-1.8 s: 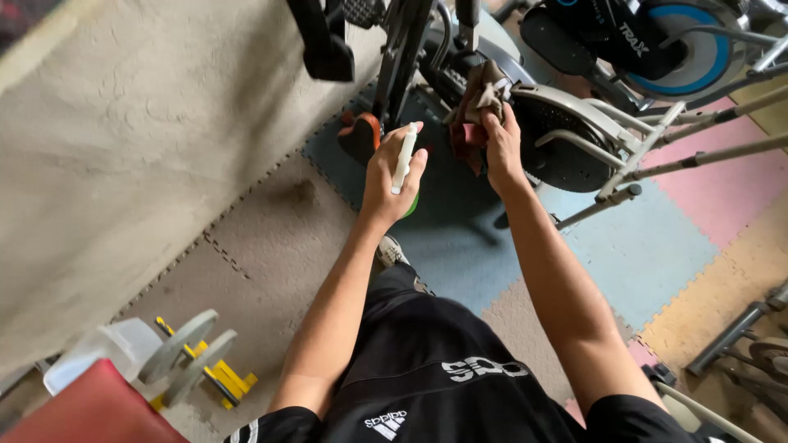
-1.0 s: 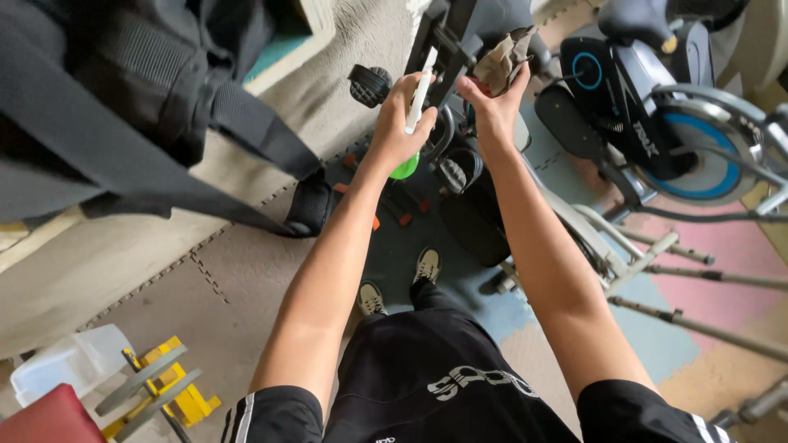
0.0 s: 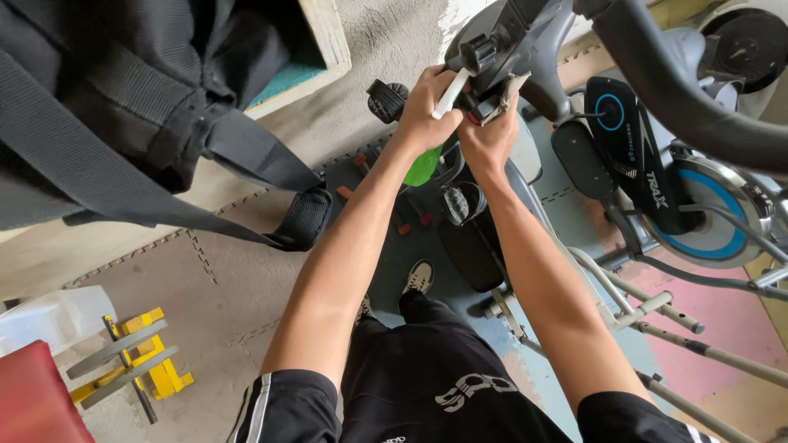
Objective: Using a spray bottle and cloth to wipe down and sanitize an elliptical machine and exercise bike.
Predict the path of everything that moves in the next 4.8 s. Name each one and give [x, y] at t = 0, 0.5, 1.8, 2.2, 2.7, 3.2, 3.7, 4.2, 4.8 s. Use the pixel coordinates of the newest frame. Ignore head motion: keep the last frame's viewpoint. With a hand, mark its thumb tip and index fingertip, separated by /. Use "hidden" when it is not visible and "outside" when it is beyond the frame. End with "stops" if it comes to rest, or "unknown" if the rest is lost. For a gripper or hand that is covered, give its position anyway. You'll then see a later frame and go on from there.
green spray bottle with white trigger: [433, 133] [424, 144] [422, 270] [373, 305] [334, 320] [322, 288] [310, 264] [304, 261] [284, 266]
red and brown cleaning cloth: [502, 98] [502, 112] [483, 226] [395, 241] [368, 214] [347, 192] [328, 174] [327, 157] [339, 114]
black upright exercise machine with orange seat: [462, 111] [448, 121] [424, 291] [333, 338] [286, 334] [276, 282] [278, 238] [280, 219] [236, 256]
left hand: [452, 113]/[463, 89] [444, 123]/[461, 103] [434, 246]/[437, 220] [365, 280]/[365, 267] [322, 297]/[317, 270] [315, 271]/[304, 241] [306, 244]/[303, 214] [308, 236]/[305, 213] [291, 238]/[289, 202]
right hand: [466, 105]/[495, 81] [459, 116]/[491, 99] [439, 242]/[465, 207] [360, 269]/[365, 228] [316, 269]/[321, 246] [317, 241]/[313, 210] [313, 198]/[312, 163] [334, 166]/[321, 149] [340, 139]/[336, 109]

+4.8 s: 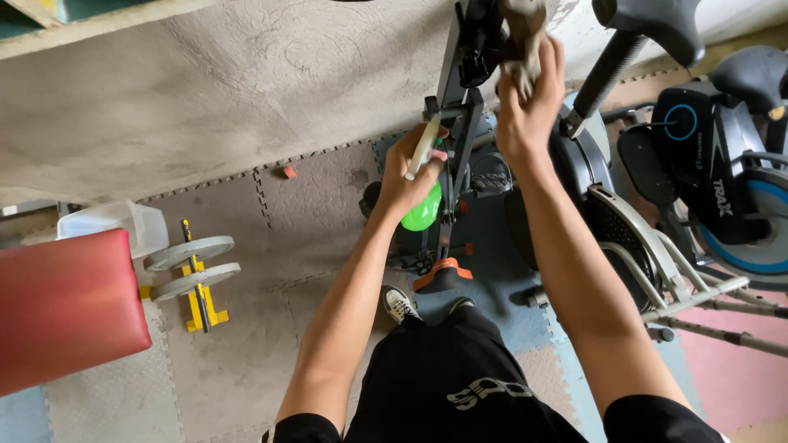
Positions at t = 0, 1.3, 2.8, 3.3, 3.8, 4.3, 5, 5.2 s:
green spray bottle with white trigger: [421, 185] [406, 93] [404, 167] [400, 174] [405, 165] [423, 144] [431, 124] [428, 119]
red and brown cleaning cloth: [522, 43] [480, 50] [485, 52] [457, 55] [476, 52] [518, 62] [474, 51] [478, 29]
left hand: [436, 158]/[441, 124] [415, 71]/[408, 19] [414, 140]/[416, 111] [407, 151]/[410, 133] [411, 151]/[415, 128] [428, 135]/[429, 93] [437, 100]/[441, 62] [435, 98]/[437, 65]
right hand: [511, 70]/[522, 37] [509, 82]/[493, 34] [449, 102]/[442, 71] [447, 108]/[455, 91] [442, 105]/[438, 92] [532, 72]/[525, 60] [466, 71]/[457, 68] [473, 31]/[462, 24]

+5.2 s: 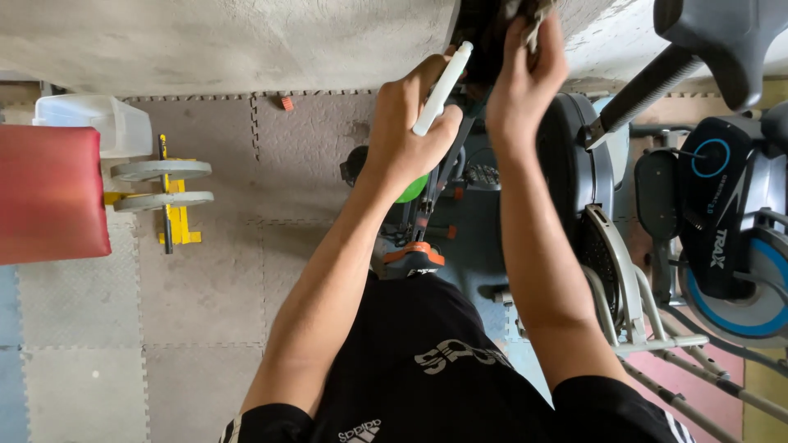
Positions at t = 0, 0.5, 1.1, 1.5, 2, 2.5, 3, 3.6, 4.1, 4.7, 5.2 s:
green spray bottle with white trigger: [428, 128] [419, 134] [392, 178] [371, 196] [384, 195] [417, 198] [437, 203] [421, 220] [404, 223] [370, 221] [378, 215]
red and brown cleaning cloth: [520, 25] [515, 39] [468, 94] [464, 98] [484, 104] [494, 111] [482, 121] [460, 128] [471, 137] [427, 139] [449, 118]
left hand: [443, 105]/[454, 64] [437, 107]/[453, 69] [410, 155]/[425, 120] [384, 179]/[400, 144] [398, 182]/[417, 145] [430, 188]/[450, 160] [451, 190]/[459, 167] [430, 204]/[434, 179] [413, 204]/[420, 181] [377, 207]/[385, 186] [390, 201]/[399, 180]
right hand: [513, 25]/[501, 13] [508, 41]/[497, 43] [446, 131]/[432, 112] [471, 94]/[469, 83] [459, 144]/[453, 123] [482, 138]/[490, 115] [499, 130]/[496, 93] [465, 124]/[477, 99] [478, 145]/[480, 124] [418, 169]/[412, 147] [439, 155]/[430, 134]

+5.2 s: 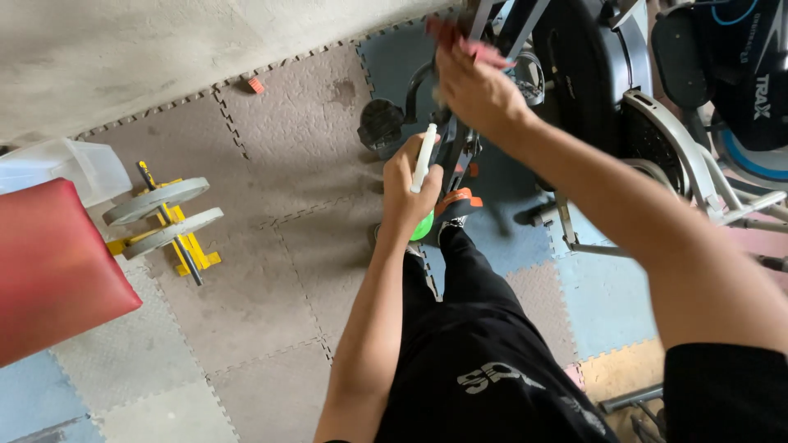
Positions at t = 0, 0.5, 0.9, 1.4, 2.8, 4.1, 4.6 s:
green spray bottle with white trigger: [422, 185] [457, 105] [424, 164] [400, 168] [397, 177] [440, 175] [409, 176]
red and brown cleaning cloth: [464, 47] [520, 161] [461, 45] [442, 85] [436, 131] [467, 122] [461, 98]
left hand: [431, 164]/[434, 136] [462, 85]/[470, 59] [422, 126]/[417, 110] [404, 157]/[401, 129] [406, 175]/[406, 153] [442, 171]/[441, 150] [411, 171]/[409, 152]
right hand: [464, 95]/[447, 73] [514, 182]/[500, 167] [466, 95]/[443, 76] [447, 107]/[436, 92] [423, 160]/[417, 136] [481, 139]/[476, 109] [442, 131]/[431, 116]

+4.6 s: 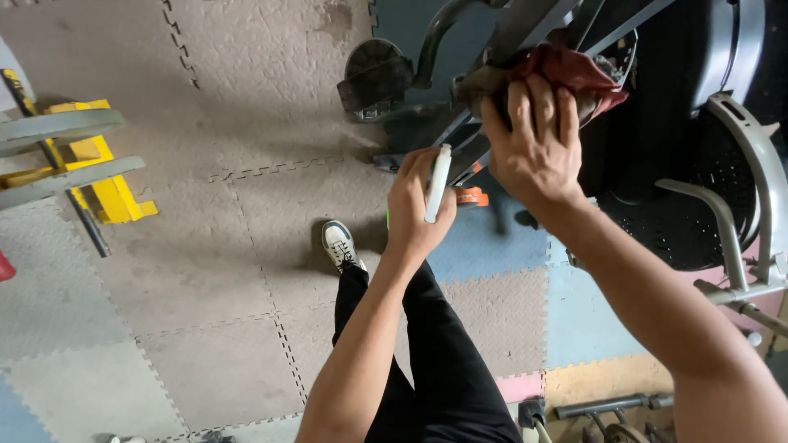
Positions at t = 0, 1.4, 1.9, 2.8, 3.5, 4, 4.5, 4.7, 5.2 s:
green spray bottle with white trigger: [431, 191] [400, 197] [393, 198] [372, 213] [363, 200] stops
red and brown cleaning cloth: [554, 80] [487, 93] [455, 103] [441, 99] [430, 128] [431, 109] [421, 131] [411, 138] [411, 145]
left hand: [437, 183]/[440, 151] [416, 189]/[414, 162] [411, 189]/[403, 161] [387, 204]/[379, 180] [378, 191]/[373, 169] stops
right hand: [501, 128]/[491, 101] [459, 120]/[462, 94] [452, 144]/[450, 128] [434, 145]/[432, 127] [425, 160]/[421, 142] [429, 155]/[426, 140] [407, 147]/[410, 126] [399, 155]/[403, 128] [397, 157]/[407, 129]

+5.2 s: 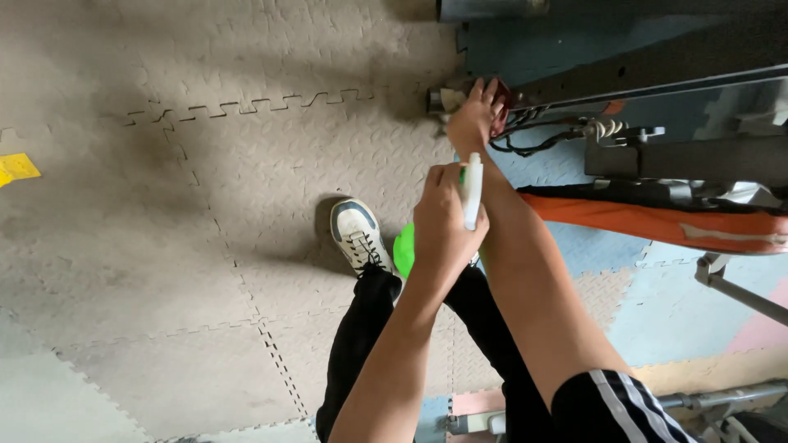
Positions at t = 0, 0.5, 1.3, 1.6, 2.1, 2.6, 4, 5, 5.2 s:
green spray bottle with white trigger: [446, 218] [446, 209] [509, 262] [580, 291] [611, 320] [657, 323] [695, 263] [504, 223] [487, 220]
red and brown cleaning cloth: [485, 103] [474, 102] [603, 141] [677, 129] [772, 108] outside [756, 188] [650, 127] [573, 120]
left hand: [478, 202]/[465, 165] [470, 201]/[458, 163] [526, 264]/[519, 215] [595, 283]/[606, 232] [646, 307]/[666, 254] [690, 311]/[735, 256] [707, 258]/[773, 196] [528, 223]/[535, 166] [511, 220]/[516, 165]
right hand: [459, 119]/[482, 76] [463, 120]/[465, 81] [539, 192]/[543, 162] [633, 208]/[640, 193] [700, 199]/[729, 168] outside [747, 229]/[780, 189] [578, 168]/[584, 136] [520, 151]/[533, 117]

